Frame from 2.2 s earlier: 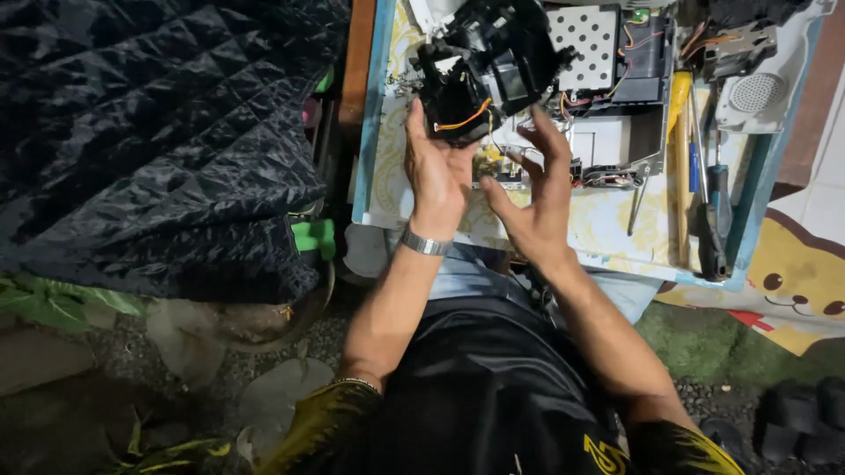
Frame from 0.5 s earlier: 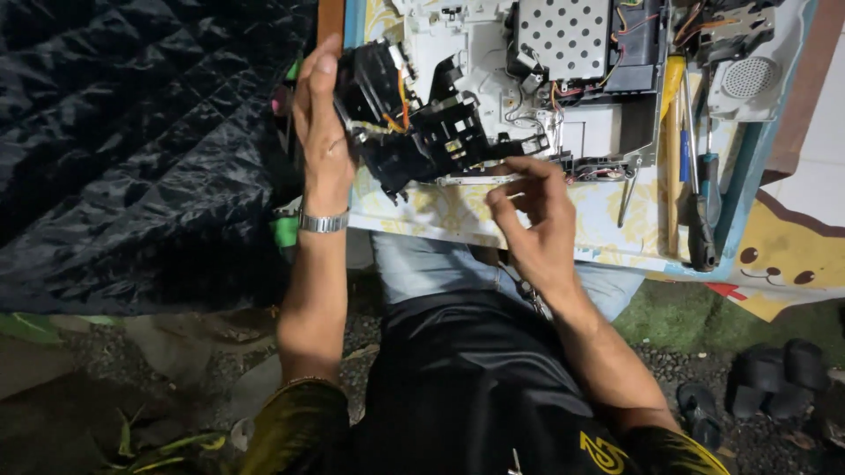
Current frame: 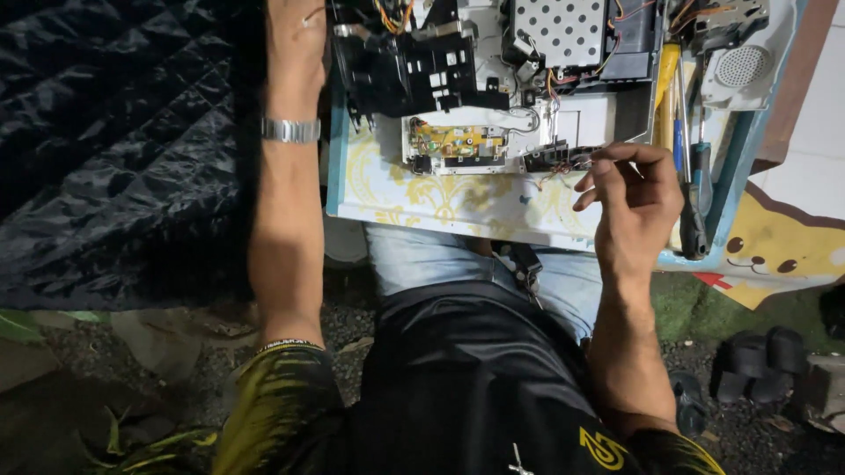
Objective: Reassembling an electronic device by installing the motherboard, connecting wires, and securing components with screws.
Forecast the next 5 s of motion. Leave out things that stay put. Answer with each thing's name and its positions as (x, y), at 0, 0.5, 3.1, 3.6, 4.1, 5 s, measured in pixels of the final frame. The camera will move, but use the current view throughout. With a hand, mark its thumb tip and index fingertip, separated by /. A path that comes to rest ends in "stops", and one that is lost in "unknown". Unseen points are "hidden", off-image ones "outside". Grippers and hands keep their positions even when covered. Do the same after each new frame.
black plastic optical assembly with orange wire: (412, 78) (411, 54) (456, 69) (448, 69) stops
right hand: (600, 160)/(610, 156) (514, 144)/(509, 115) (540, 127)/(542, 107) (543, 130)/(555, 120) (546, 139)/(557, 120) (522, 126)/(542, 132)

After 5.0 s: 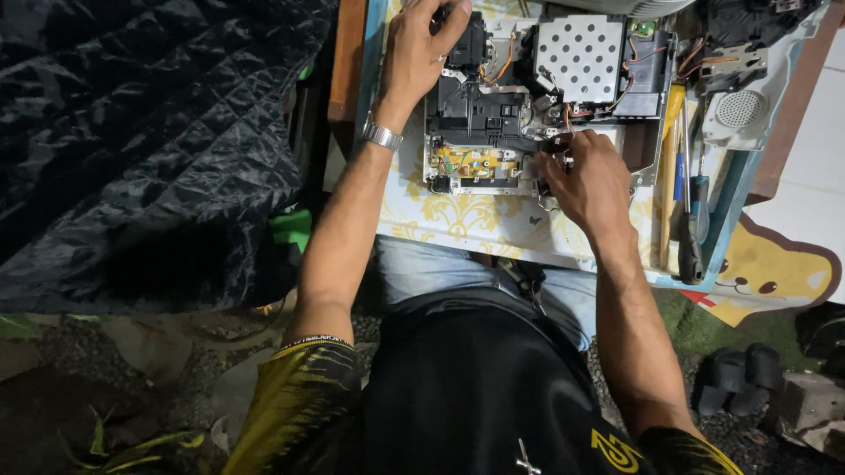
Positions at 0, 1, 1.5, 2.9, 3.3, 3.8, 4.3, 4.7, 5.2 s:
left hand: (462, 9)/(464, 7) (457, 37)/outside (427, 108)/(409, 76) (428, 153)/(426, 141) (423, 151)/(425, 144) (428, 138)/(422, 136) (435, 134)/(419, 123) (444, 124)/(416, 110) (444, 131)/(420, 116)
right hand: (541, 154)/(559, 159) (534, 159)/(546, 142) (540, 158)/(556, 140) (436, 160)/(444, 155) (435, 164)/(441, 157) (442, 153)/(448, 142) (439, 142)/(441, 138) (433, 154)/(449, 155) (440, 159)/(444, 160)

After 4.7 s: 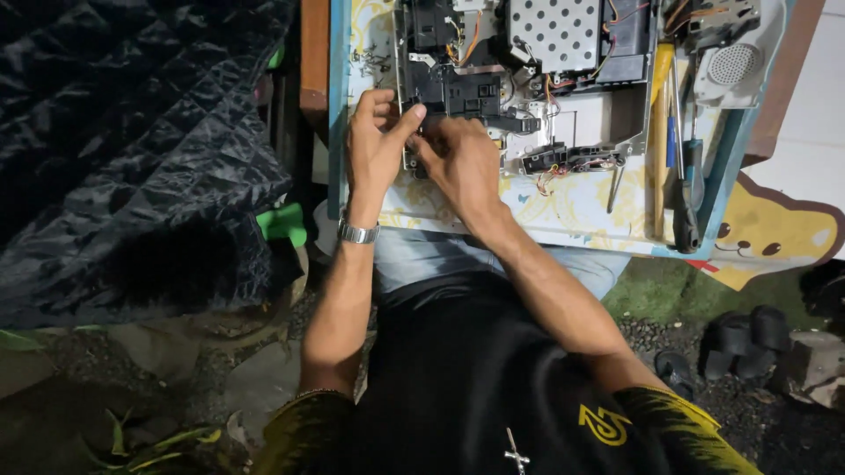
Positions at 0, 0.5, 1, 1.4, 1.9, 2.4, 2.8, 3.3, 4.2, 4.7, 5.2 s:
black plastic optical assembly with orange wire: (446, 79) (446, 79) (446, 79) (446, 79) (446, 79) (449, 94) (438, 105) (448, 107) (445, 120) (448, 131) (444, 128)
open white projector chassis with perforated metal shield: (523, 79) (523, 79) (523, 79) (523, 79) (524, 88) (529, 92) (513, 96) (519, 100) (522, 109) (539, 118) (533, 116)
small red and green wire connector: (418, 137) (420, 141) (421, 144) (421, 144) (421, 144) (421, 144) (420, 161) (428, 177) (422, 189) (427, 204) (426, 201)
left hand: (422, 108)/(392, 96) (422, 116)/(396, 102) (381, 58)/(369, 40) (438, 15)/outside (440, 7)/(424, 1) (433, 41)/(393, 4) (430, 56)/(380, 7) (434, 68)/(386, 4) (419, 79)/(352, 19) (429, 117)/(344, 54) (419, 110)/(354, 56)
right hand: (412, 141)/(430, 141) (420, 146)/(425, 146) (559, 150)/(566, 132) (642, 128)/(650, 109) (607, 133)/(609, 124) (610, 137)/(602, 130) (605, 139)/(598, 131) (613, 146)/(607, 136) (614, 158)/(611, 144) (624, 167)/(633, 162) (632, 164)/(643, 164)

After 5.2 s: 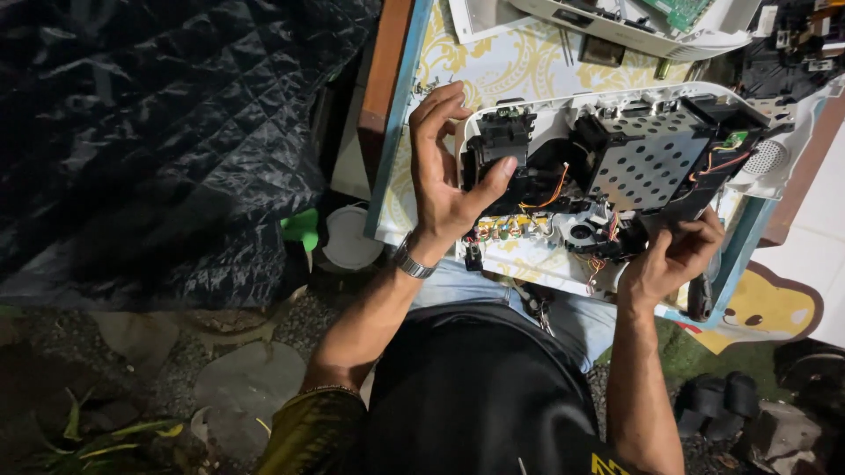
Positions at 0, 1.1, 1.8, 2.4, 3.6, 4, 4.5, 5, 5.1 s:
black plastic optical assembly with orange wire: (512, 174) (510, 171) (508, 169) (502, 160) (495, 165) (498, 161) (504, 150) (498, 145) (498, 145)
open white projector chassis with perforated metal shield: (597, 177) (596, 173) (592, 168) (580, 161) (568, 171) (573, 175) (574, 166) stops
small red and green wire connector: (471, 235) (482, 233) (482, 232) (481, 220) (466, 219) (466, 213) (466, 195) stops
left hand: (507, 160)/(460, 102) (523, 124)/(502, 77) (522, 127)/(506, 77) (515, 128)/(493, 65) (504, 113)/(490, 67) (513, 108)/(501, 64) (521, 94)/(509, 44) (503, 100)/(487, 57) (502, 99)/(488, 56)
right hand: (668, 231)/(679, 234) (672, 232)/(677, 230) (674, 232)/(678, 226) (671, 219)/(677, 215) (654, 217)/(667, 208) (656, 222)/(663, 217) (649, 221)/(657, 214) (526, 214)/(529, 182) (515, 207)/(522, 178)

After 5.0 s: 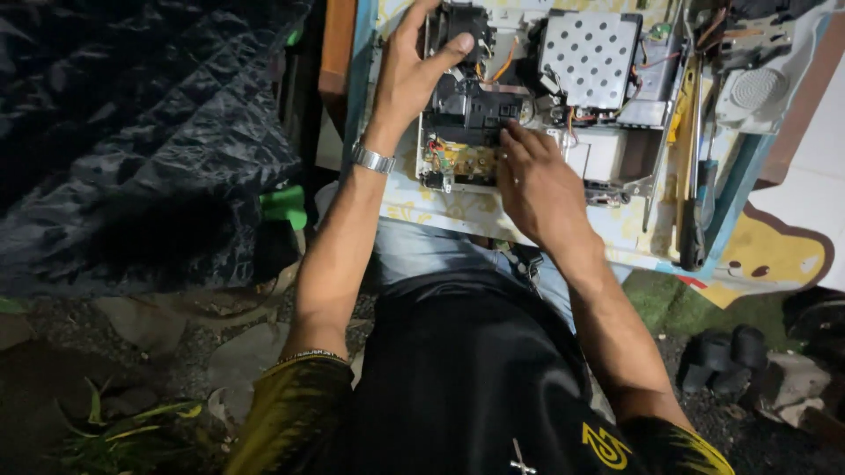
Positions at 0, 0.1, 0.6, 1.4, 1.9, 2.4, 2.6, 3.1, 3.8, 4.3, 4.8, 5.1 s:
left hand: (467, 41)/outside (467, 40)/outside (443, 53)/(425, 10) (436, 126)/(417, 105) (425, 137)/(418, 113) (426, 146)/(415, 112) (429, 147)/(415, 110) (436, 147)/(417, 108) (430, 139)/(420, 111) stops
right hand: (500, 166)/(503, 132) (489, 160)/(497, 129) (485, 162)/(494, 133) (476, 159)/(483, 145) (437, 151)/(445, 151) (438, 154)/(439, 139) (440, 148)/(440, 141) (440, 148)/(440, 137) (448, 133)/(449, 130) (446, 144)/(445, 141) (445, 151)/(442, 141) (453, 153)/(443, 141)

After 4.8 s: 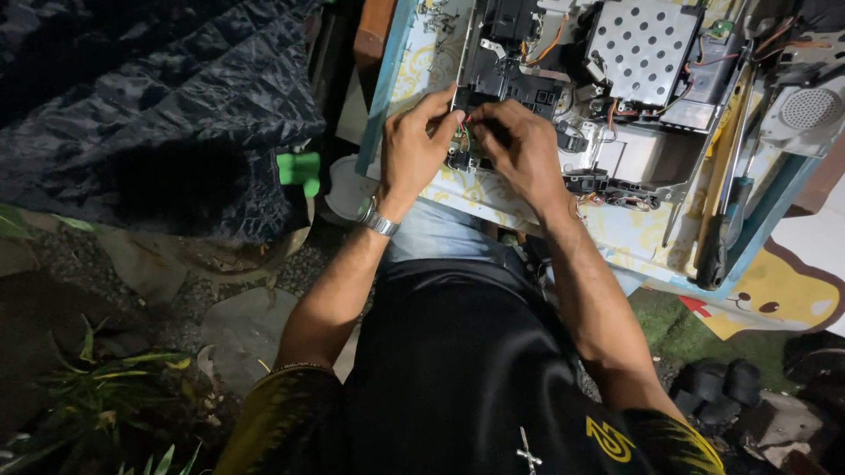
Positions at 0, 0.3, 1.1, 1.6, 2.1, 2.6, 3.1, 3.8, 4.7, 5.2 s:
left hand: (460, 114)/(455, 86) (458, 114)/(456, 88) (464, 121)/(454, 88) (464, 119)/(455, 85) (457, 114)/(455, 86) (469, 100)/(455, 80) (470, 104)/(453, 83) (455, 108)/(454, 90) (453, 112)/(453, 92) (454, 115)/(459, 115)
right hand: (476, 127)/(474, 117) (484, 131)/(475, 116) (477, 117)/(475, 113) (470, 125)/(476, 121) (469, 126)/(476, 120) (469, 122)/(475, 116) (482, 128)/(478, 117) (455, 130)/(465, 134) (469, 133)/(467, 134) (480, 134)/(470, 136)

